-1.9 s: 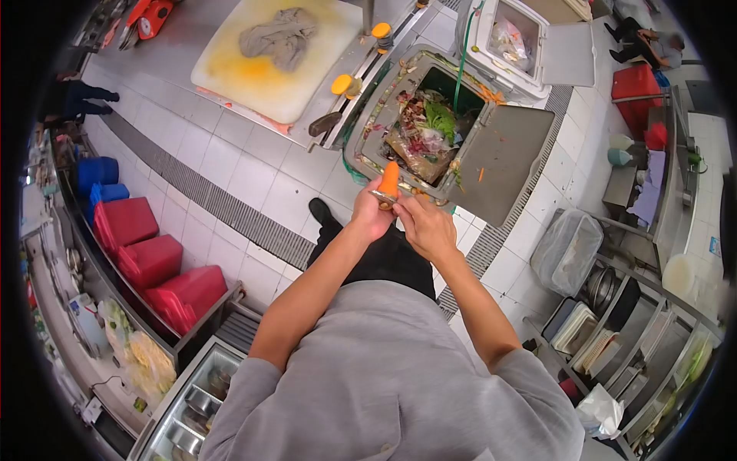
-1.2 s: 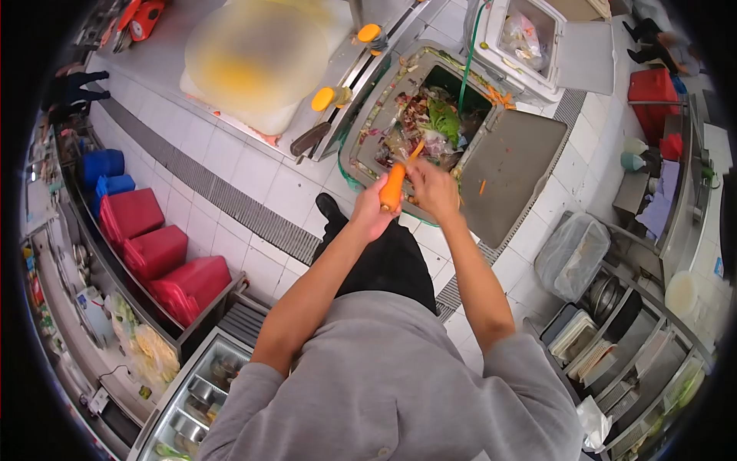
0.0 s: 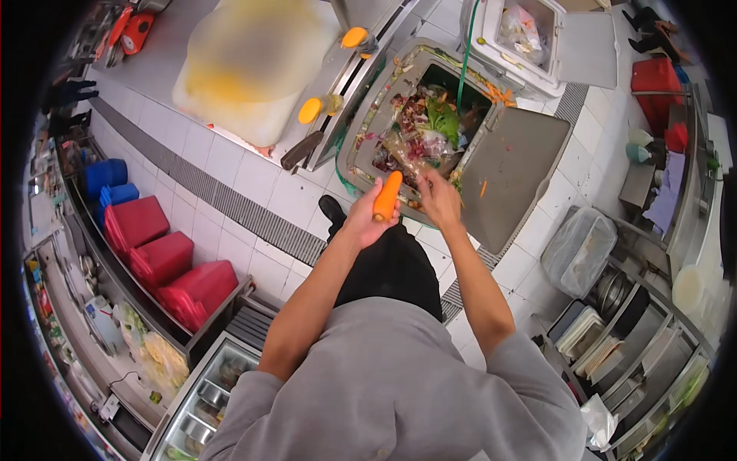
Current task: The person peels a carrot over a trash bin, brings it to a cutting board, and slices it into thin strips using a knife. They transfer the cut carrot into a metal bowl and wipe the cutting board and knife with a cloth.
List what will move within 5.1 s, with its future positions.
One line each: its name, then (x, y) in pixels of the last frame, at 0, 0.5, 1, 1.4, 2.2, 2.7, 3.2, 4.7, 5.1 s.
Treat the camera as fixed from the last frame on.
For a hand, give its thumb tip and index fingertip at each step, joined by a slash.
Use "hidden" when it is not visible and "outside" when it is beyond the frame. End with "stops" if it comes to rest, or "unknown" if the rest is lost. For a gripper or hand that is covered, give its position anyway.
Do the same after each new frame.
metal vegetable peeler: (412, 168) (388, 208) (409, 178) (418, 174) (417, 172) (402, 192) (393, 200) (418, 170) (412, 174)
left hand: (379, 175)/(395, 181) (378, 182)/(392, 186) (381, 183)/(394, 189) (384, 190)/(400, 199) (382, 179)/(399, 188) (380, 178)/(394, 183) (377, 177)/(393, 181) (383, 173)/(400, 185) (369, 166)/(387, 179)
right hand: (422, 175)/(425, 178) (401, 207)/(403, 204) (416, 186)/(420, 187) (418, 185)/(423, 185) (422, 182)/(425, 183) (411, 196)/(413, 195) (398, 206)/(399, 202) (426, 174)/(426, 176) (413, 182)/(416, 182)

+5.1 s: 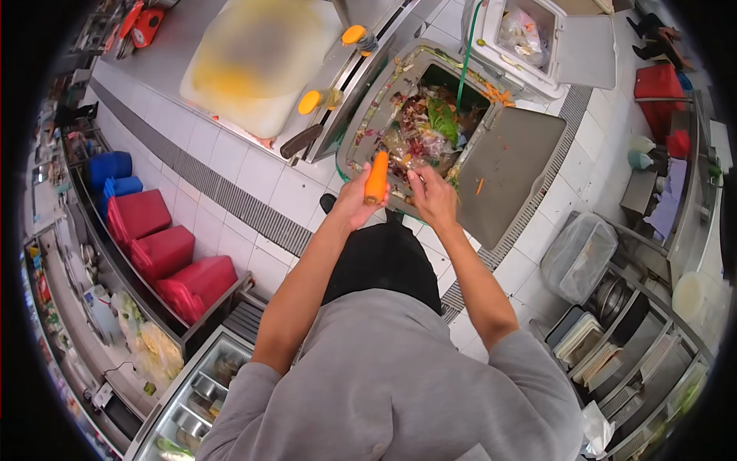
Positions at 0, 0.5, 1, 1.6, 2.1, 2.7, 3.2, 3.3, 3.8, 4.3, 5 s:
peeled carrot: (377, 177) (382, 188) (388, 197) (269, 232) (169, 211) (217, 268) (170, 228) (154, 219) (93, 150) (74, 148) (71, 103)
metal vegetable peeler: (408, 168) (380, 209) (410, 175) (413, 204) hidden hidden hidden hidden hidden hidden hidden
left hand: (366, 159)/(384, 173) (371, 171)/(388, 179) (378, 179)/(397, 190) (259, 228)/(280, 208) (163, 207)/(167, 199) (216, 257)/(220, 259) (164, 221)/(171, 223) (150, 213)/(155, 215) (91, 150)/(94, 148) (73, 148)/(74, 151) (70, 103)/(72, 102)
right hand: (409, 176)/(412, 176) (398, 202)/(399, 200) (409, 182)/(411, 183) (409, 196)/(411, 205) unknown

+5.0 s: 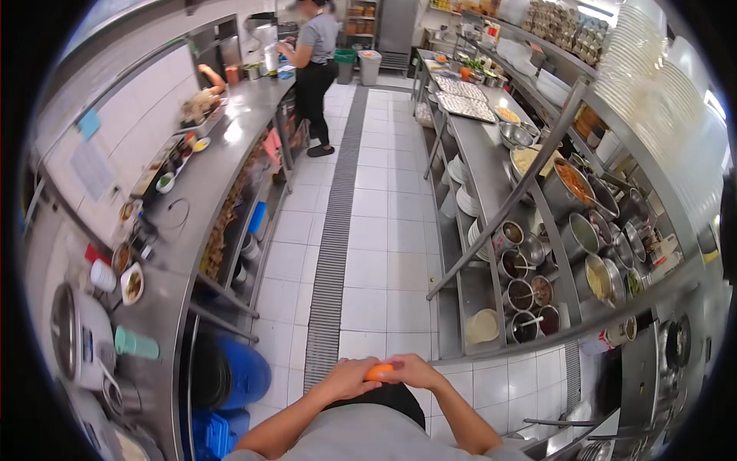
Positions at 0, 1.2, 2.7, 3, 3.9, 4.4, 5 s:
peeled carrot: (379, 371) (361, 119) (409, 62) (413, 56) (406, 57) (405, 54) (436, 69)
shallow bowl of shredded carrot: hidden (440, 60) (440, 60) (440, 60) (424, 53) stops
deep steel pot with carrot strips: hidden (440, 42) (461, 75) (460, 69) (462, 76) stops
left hand: (380, 383)/(378, 361) (369, 114)/(367, 113) (413, 59)/(413, 60) (415, 53)/(417, 54) (409, 54)/(410, 55) (408, 52)/(410, 53) (435, 65)/(441, 65)
right hand: (379, 371)/(379, 365) (404, 100)/(405, 101) (458, 74)/(460, 73) (451, 64)/(454, 65) (428, 55)/(427, 56) (427, 56)/(427, 59) (437, 69)/(443, 70)

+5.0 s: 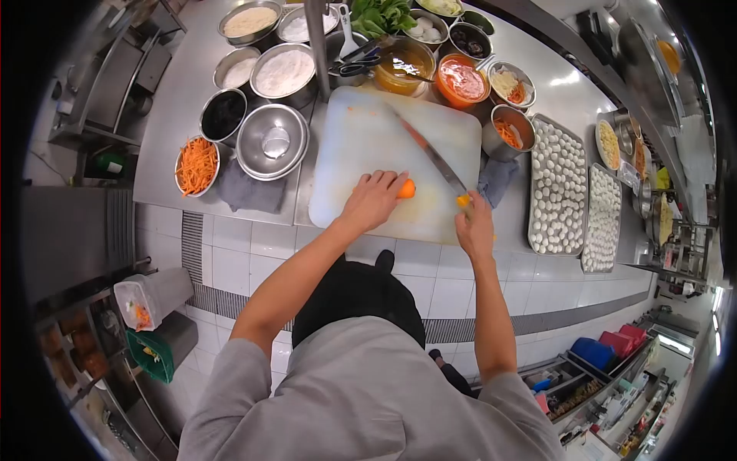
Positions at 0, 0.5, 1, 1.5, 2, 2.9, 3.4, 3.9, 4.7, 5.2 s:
peeled carrot: (391, 189) (388, 163) (388, 163) (388, 163) (390, 165) (396, 187) (400, 185) (387, 161) (390, 171) (390, 171)
long knife with yellow handle: (441, 168) (465, 237) (466, 232) (462, 226) (457, 220) (440, 217) (431, 208) (460, 236) (472, 237) (475, 224)
left hand: (395, 198)/(402, 171) (371, 111)/(364, 106) (353, 113)/(353, 113) (121, 318)/(106, 310) (417, 163)/(414, 149) (418, 184)/(424, 177) (421, 180)/(422, 170) (390, 136)/(380, 131) (442, 185)/(445, 175) (220, 287)/(211, 282)
right hand: (463, 211)/(471, 187) (474, 277)/(475, 268) (477, 269)/(477, 261) (471, 258)/(473, 253) (465, 250)/(470, 253) (454, 253)/(463, 255) (446, 238)/(451, 240) (469, 264)/(471, 267) (478, 263)/(481, 265) (473, 249)/(474, 256)

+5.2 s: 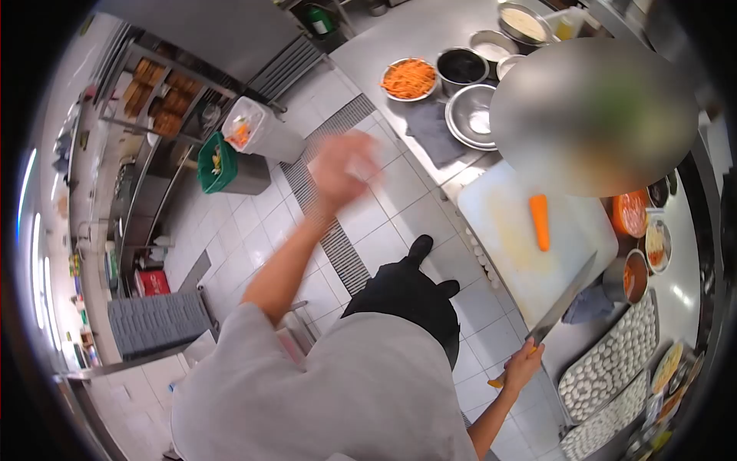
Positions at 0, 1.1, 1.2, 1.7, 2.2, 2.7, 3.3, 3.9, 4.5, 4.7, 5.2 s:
peeled carrot: (540, 221) (532, 238) (533, 244) (537, 248) stops
long knife with yellow handle: (550, 320) (533, 312) (528, 311) (564, 326) (538, 312) (535, 302) (534, 304) (533, 310) (543, 290) (546, 270) (549, 254)
left hand: (367, 160)/(371, 148) (544, 247)/(551, 223) (548, 250)/(547, 219) (521, 255)/(539, 263) (530, 267)/(554, 262) (531, 266)/(552, 264) (530, 269)/(550, 261) (533, 264)/(544, 262) (530, 261)/(547, 264) (534, 262)/(550, 264) (536, 262)/(549, 262)
right hand: (533, 336)/(527, 342) (517, 337)/(517, 343) (514, 335)/(512, 341) (546, 352)/(551, 356) (519, 339)/(520, 346) (519, 329)/(520, 334) (521, 333)/(523, 337) (517, 354)/(521, 361) (528, 333)/(533, 339) (534, 308)/(538, 312) (541, 285)/(543, 288)

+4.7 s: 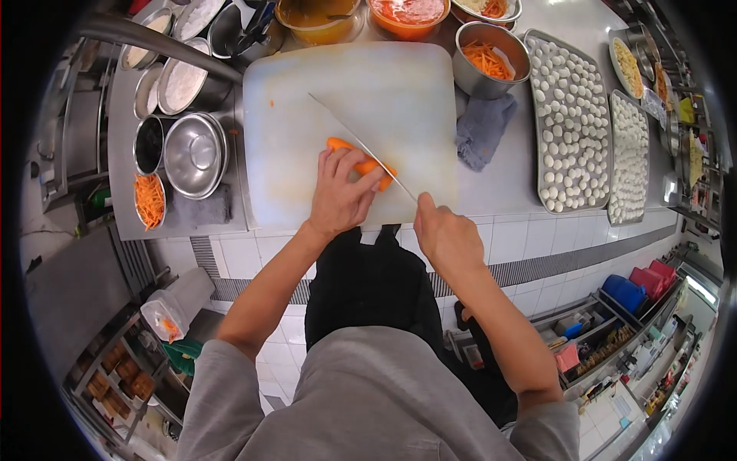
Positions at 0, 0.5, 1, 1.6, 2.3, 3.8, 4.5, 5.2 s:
long knife with yellow handle: (389, 173) (377, 154) (429, 218) (392, 171) (378, 156) (374, 156) (389, 178) (395, 188)
right hand: (424, 216)/(432, 214) (407, 184)/(412, 183) (461, 263)/(471, 262) (420, 211)/(432, 213) (402, 190)/(412, 191) (393, 191)/(404, 187) (417, 218)/(427, 221) (421, 229)/(432, 230)

